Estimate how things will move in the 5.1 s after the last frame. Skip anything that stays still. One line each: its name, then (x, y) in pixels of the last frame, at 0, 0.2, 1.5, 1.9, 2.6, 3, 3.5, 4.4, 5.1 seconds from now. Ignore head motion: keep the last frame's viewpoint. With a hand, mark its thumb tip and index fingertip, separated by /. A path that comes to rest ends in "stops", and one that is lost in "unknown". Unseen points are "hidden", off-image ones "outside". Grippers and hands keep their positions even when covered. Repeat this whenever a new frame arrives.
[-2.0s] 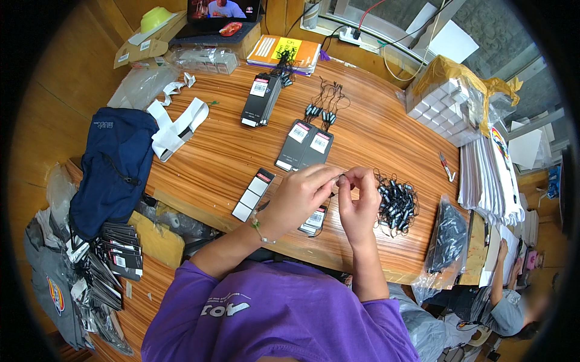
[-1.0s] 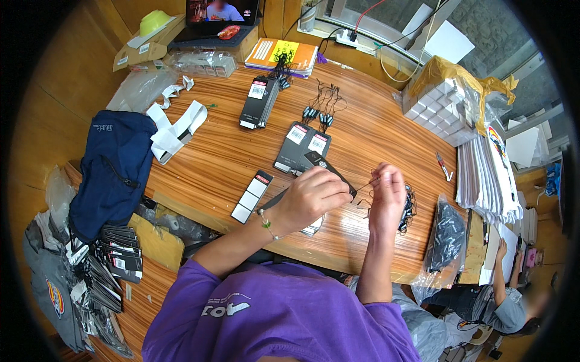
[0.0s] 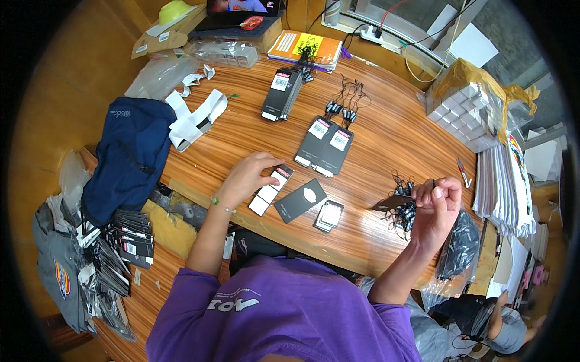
black hang tag with barcode label: (391, 202) (383, 196) (357, 198) (363, 199) (370, 195) (365, 192) (357, 199) (338, 207) (359, 188)
black string with plastic seal: (413, 194) (413, 190) (370, 181) (392, 179) (393, 177) (378, 185) (365, 180) (363, 199) (390, 148)
narrow white and black tag: (270, 190) (271, 190) (376, 178) (340, 152) (353, 183) hidden hidden hidden hidden
left hand: (278, 184)/(281, 164) (282, 176)/(281, 163) (363, 187)/(368, 178) (362, 185)/(369, 182) (369, 196)/(367, 176) (361, 176)/(362, 169) (361, 177)/(360, 174) (358, 194)/(359, 195) (368, 208)/(360, 178)
right hand: (437, 189)/(442, 183) (434, 187)/(440, 179) (377, 179)/(381, 167) (420, 173)/(416, 171) (434, 169)/(429, 165) (390, 181)/(387, 174) (372, 185)/(380, 177) (364, 203)/(369, 198) (394, 158)/(377, 165)

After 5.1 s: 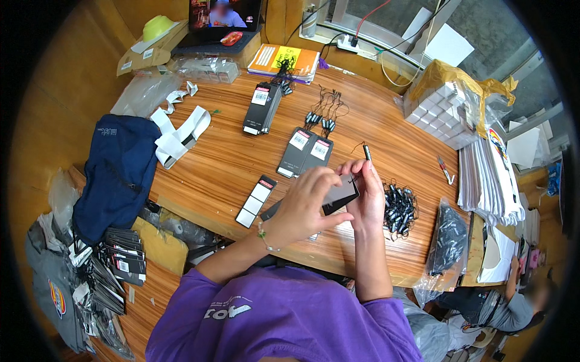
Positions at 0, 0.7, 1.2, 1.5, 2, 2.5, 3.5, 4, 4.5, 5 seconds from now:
black hang tag with barcode label: (339, 194) (314, 165) (298, 151) stops
black string with plastic seal: (367, 153) (353, 133) (335, 92) (322, 99) hidden hidden hidden hidden hidden hidden
black hang tag with logo: hidden hidden (285, 212) (285, 212) (286, 212) (280, 218) (279, 218) (290, 214) (302, 216) (355, 225)
small barcode tag: hidden hidden (310, 222) (310, 222) (310, 222) (308, 222) (307, 227) (294, 207) (306, 212) (357, 224)
left hand: (350, 212)/(339, 184) (307, 153)/(314, 139) (295, 137)/(302, 128) (292, 137)/(295, 123) (282, 213)/(296, 187) (282, 220)/(290, 193) (287, 212)/(290, 199) (287, 204)/(289, 193) (297, 209)/(299, 203) (355, 218)/(360, 216)
right hand: (372, 162)/(355, 170) (348, 129)/(335, 128) (339, 76)/(331, 83) (324, 87)/(319, 91) (340, 88)/(345, 84) (313, 228)/(314, 209) (309, 226)/(309, 211) (377, 208)/(378, 204) (397, 221)/(398, 220) (394, 212)/(399, 204)

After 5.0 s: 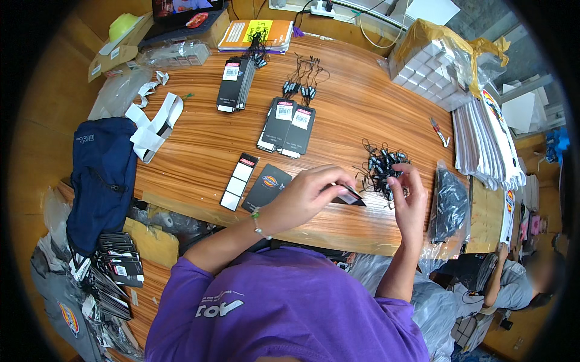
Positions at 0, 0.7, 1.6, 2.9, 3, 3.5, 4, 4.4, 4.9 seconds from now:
black hang tag with logo: (348, 196) (340, 202) (333, 166) (341, 160) (341, 160) (336, 157) (336, 163) (315, 153) (357, 196)
small barcode tag: (349, 195) (344, 200) (335, 162) hidden hidden hidden hidden hidden hidden
black string with plastic seal: (391, 184) (368, 181) (346, 174) (337, 179) (336, 180) (332, 178) (332, 177) (342, 173) (366, 180)
left hand: (346, 189)/(351, 186) (347, 190)/(351, 187) (330, 160)/(329, 151) (331, 170)/(334, 159) (330, 169)/(332, 160) (325, 167)/(326, 158) (327, 171)/(328, 161) (325, 181)/(331, 175) (270, 166)/(270, 131)
right hand: (390, 179)/(394, 170) (415, 184)/(418, 160) (347, 174)/(349, 177) (340, 166)/(341, 173) (340, 165)/(341, 173) (335, 160)/(342, 158) (337, 163)/(341, 152) (348, 163)/(345, 167) (404, 153)/(398, 146)

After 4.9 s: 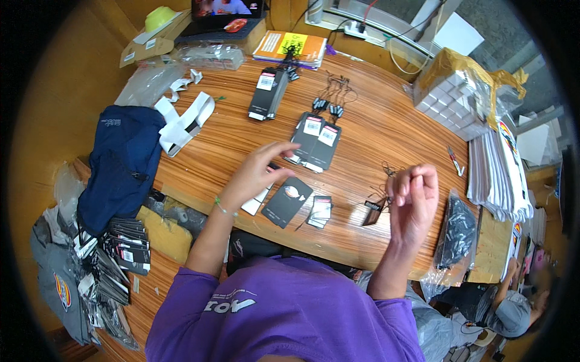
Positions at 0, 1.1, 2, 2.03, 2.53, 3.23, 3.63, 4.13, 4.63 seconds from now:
black hang tag with logo: (373, 214) (357, 202) (349, 209) (349, 210) (371, 189) (382, 192) (378, 195) (375, 190) (370, 185)
black string with plastic seal: (384, 199) (370, 202) (354, 185) (355, 185) (373, 174) (393, 177) (390, 174) (399, 161) (401, 162)
narrow white and black tag: (256, 199) (262, 187) (342, 186) (343, 186) (360, 180) (375, 149) (372, 138) (364, 138) hidden
left hand: (294, 178)/(298, 144) (265, 175)/(262, 163) (342, 193)/(345, 180) (343, 191)/(346, 178) (366, 174)/(371, 165) (383, 178)/(390, 175) (382, 179)/(389, 172) (370, 170)/(375, 166) (371, 173)/(370, 167)
right hand: (421, 177)/(416, 171) (393, 184)/(396, 177) (357, 191)/(364, 183) (358, 190)/(365, 181) (378, 177)/(389, 166) (397, 172)/(403, 159) (395, 168)/(393, 159) (416, 157)/(417, 156) (432, 155)/(426, 151)

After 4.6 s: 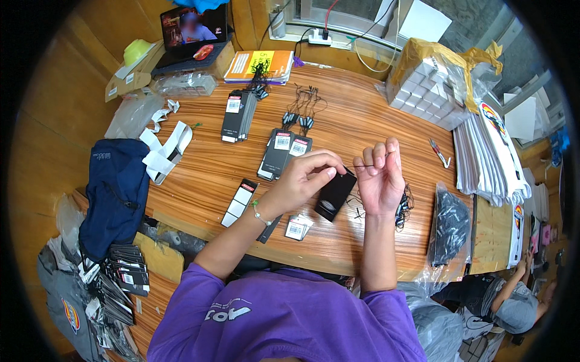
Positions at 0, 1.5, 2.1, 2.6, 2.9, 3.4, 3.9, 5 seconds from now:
black hang tag with logo: (335, 194) (320, 160) (315, 164) (314, 168) (313, 170) (304, 173) (318, 151) (295, 159)
small barcode tag: hidden hidden hidden hidden hidden hidden (325, 148) (299, 147)
black string with plastic seal: (364, 166) (316, 147) (311, 146) (315, 150) (314, 153) (313, 152) (338, 125) (306, 101)
left hand: (336, 181)/(334, 175) (307, 152)/(306, 143) (309, 153)/(308, 140) (309, 157)/(311, 145) (308, 158)/(311, 147) (309, 155)/(312, 145) (320, 149)/(309, 117) (268, 161)/(260, 137)
right hand: (397, 154)/(391, 150) (332, 144)/(330, 135) (329, 149)/(332, 137) (325, 148)/(330, 137) (320, 154)/(326, 141) (318, 151)/(314, 146) (334, 119)/(314, 129) (308, 82)/(307, 88)

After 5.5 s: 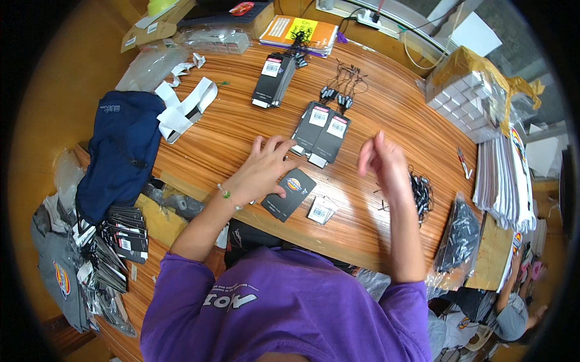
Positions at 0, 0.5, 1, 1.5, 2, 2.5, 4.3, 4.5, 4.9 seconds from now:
black hang tag with logo: (289, 195) (289, 194) (291, 197) (309, 214) (311, 201) (318, 204) (364, 229) (362, 194) (371, 178)
small barcode tag: (320, 212) (320, 212) (320, 209) (315, 207) (313, 194) (321, 197) (372, 225) (370, 191) hidden
black string with plastic seal: hidden hidden hidden hidden hidden (422, 217) (437, 208) (430, 210) (376, 194)
left hand: (285, 194)/(298, 165) (283, 197)/(289, 169) (294, 187)/(298, 171) (308, 197)/(312, 185) (308, 188)/(309, 175) (316, 190)/(318, 178) (368, 212)/(374, 206) (366, 186)/(371, 180) (365, 177)/(369, 168)
right hand: (376, 132)/(361, 148) (407, 211)/(379, 225) (324, 211)/(333, 199) (323, 203)/(334, 192) (429, 212)/(428, 212) (422, 216)/(425, 217) (462, 215)/(455, 205) (455, 201)/(448, 192) (394, 186)/(396, 184)

